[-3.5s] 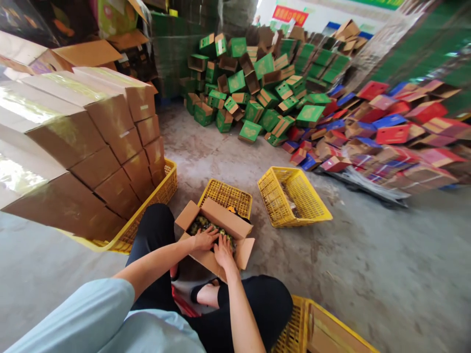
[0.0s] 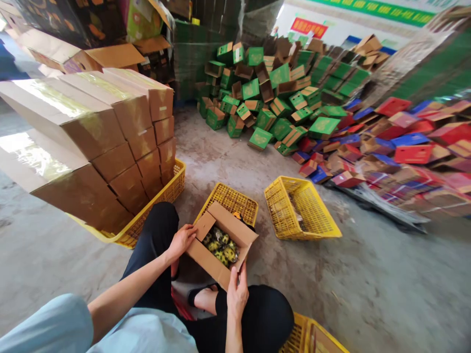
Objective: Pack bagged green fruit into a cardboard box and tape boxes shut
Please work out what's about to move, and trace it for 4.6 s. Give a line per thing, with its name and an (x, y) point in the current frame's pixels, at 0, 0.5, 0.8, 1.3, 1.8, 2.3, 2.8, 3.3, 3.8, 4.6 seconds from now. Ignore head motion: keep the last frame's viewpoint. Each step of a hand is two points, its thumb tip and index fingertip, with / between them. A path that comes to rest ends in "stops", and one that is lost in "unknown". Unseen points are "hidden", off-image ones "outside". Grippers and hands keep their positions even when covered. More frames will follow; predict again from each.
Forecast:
left hand: (194, 234)/(199, 230) (194, 234)/(199, 231) (194, 234)/(199, 231) (193, 233)/(198, 230) (192, 221)/(196, 230) (197, 229)/(196, 231) (194, 231)/(195, 226) (195, 231)/(195, 223) (199, 232)/(200, 221) (199, 232)/(200, 221)
right hand: (235, 268)/(242, 263) (229, 268)/(235, 259) (230, 269)/(234, 260) (237, 284)/(237, 261) (231, 278)/(237, 262) (237, 266)/(237, 264) (237, 264)/(241, 262) (237, 264)/(248, 260) (242, 258)/(252, 252) (256, 251)/(251, 248)

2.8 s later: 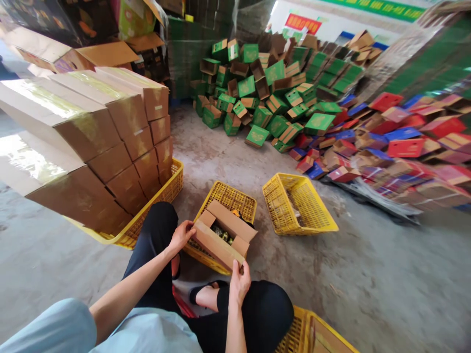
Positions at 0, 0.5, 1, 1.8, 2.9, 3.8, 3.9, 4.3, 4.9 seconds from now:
left hand: (193, 230)/(194, 225) (194, 229)/(195, 222) (198, 231)/(199, 220) (198, 231)/(200, 220) (198, 231)/(200, 219) (195, 227)/(198, 221) (196, 227)/(198, 221) (199, 220)/(198, 222) (199, 221)/(202, 217)
right hand: (237, 260)/(241, 259) (237, 260)/(247, 256) (242, 255)/(251, 248) (256, 247)/(251, 245) (241, 249)/(245, 249) (242, 250)/(245, 249) stops

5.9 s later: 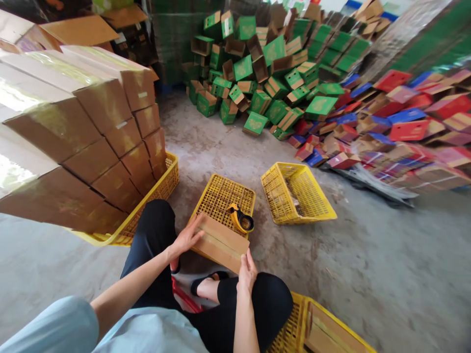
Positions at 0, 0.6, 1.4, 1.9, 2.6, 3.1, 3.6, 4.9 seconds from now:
left hand: (203, 234)/(201, 215) (200, 254)/(206, 221) (200, 229)/(196, 218) (203, 228)/(200, 219) stops
right hand: (244, 254)/(247, 249) (224, 251)/(239, 236) (217, 256)/(217, 229) (214, 256)/(224, 229) (235, 242)/(252, 243) (226, 244)/(244, 234) (212, 256)/(214, 228) (234, 219)/(240, 219)

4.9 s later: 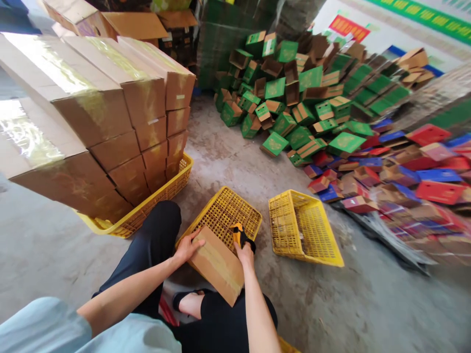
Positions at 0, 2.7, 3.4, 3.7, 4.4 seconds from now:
small brown cardboard box: (217, 265) (203, 267) stops
yellow tape dispenser: (241, 238) hidden (212, 256) stops
left hand: (204, 240)/(202, 229) (203, 238)/(199, 239) (197, 232)/(194, 233) stops

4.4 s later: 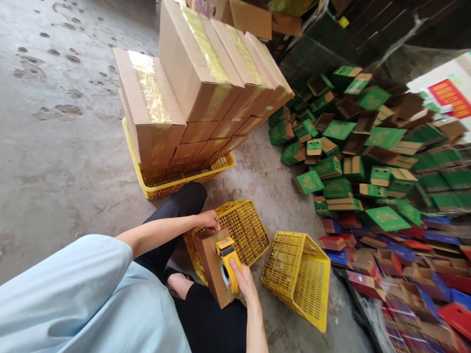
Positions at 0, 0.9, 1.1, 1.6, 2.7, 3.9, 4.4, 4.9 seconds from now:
small brown cardboard box: (218, 268) (217, 266) (217, 266) (219, 266) (224, 269) (229, 276) (230, 282) (230, 281)
yellow tape dispenser: (229, 264) (229, 267) (228, 263) (227, 264) (228, 264) (232, 275) (236, 292) (237, 293)
left hand: (221, 232)/(218, 231) (214, 223)/(214, 224) (212, 221)/(211, 223) (213, 227)/(211, 229) (214, 253)/(224, 237) (210, 275)/(227, 247) (209, 279)/(227, 250) (211, 282)/(230, 258)
right hand: (231, 260)/(230, 272) (230, 260)/(229, 273) (228, 257)/(228, 270) (228, 257)/(228, 270) (229, 259)/(228, 271) (232, 267)/(229, 279) (235, 282)/(234, 294) (237, 283)/(234, 298)

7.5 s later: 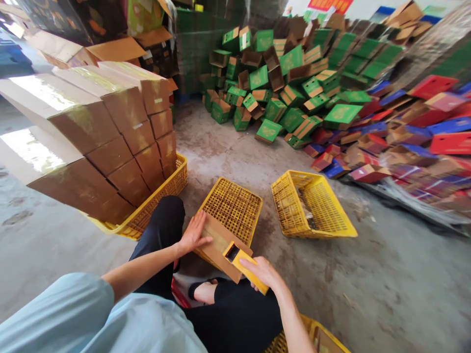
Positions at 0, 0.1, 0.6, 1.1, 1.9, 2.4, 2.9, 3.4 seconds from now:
left hand: (211, 241)/(206, 214) (209, 236)/(202, 212) (209, 241)/(207, 216) (217, 276)/(229, 239) (219, 271)/(235, 243) (217, 229)/(217, 211) (216, 232)/(219, 217) (226, 258)/(234, 236)

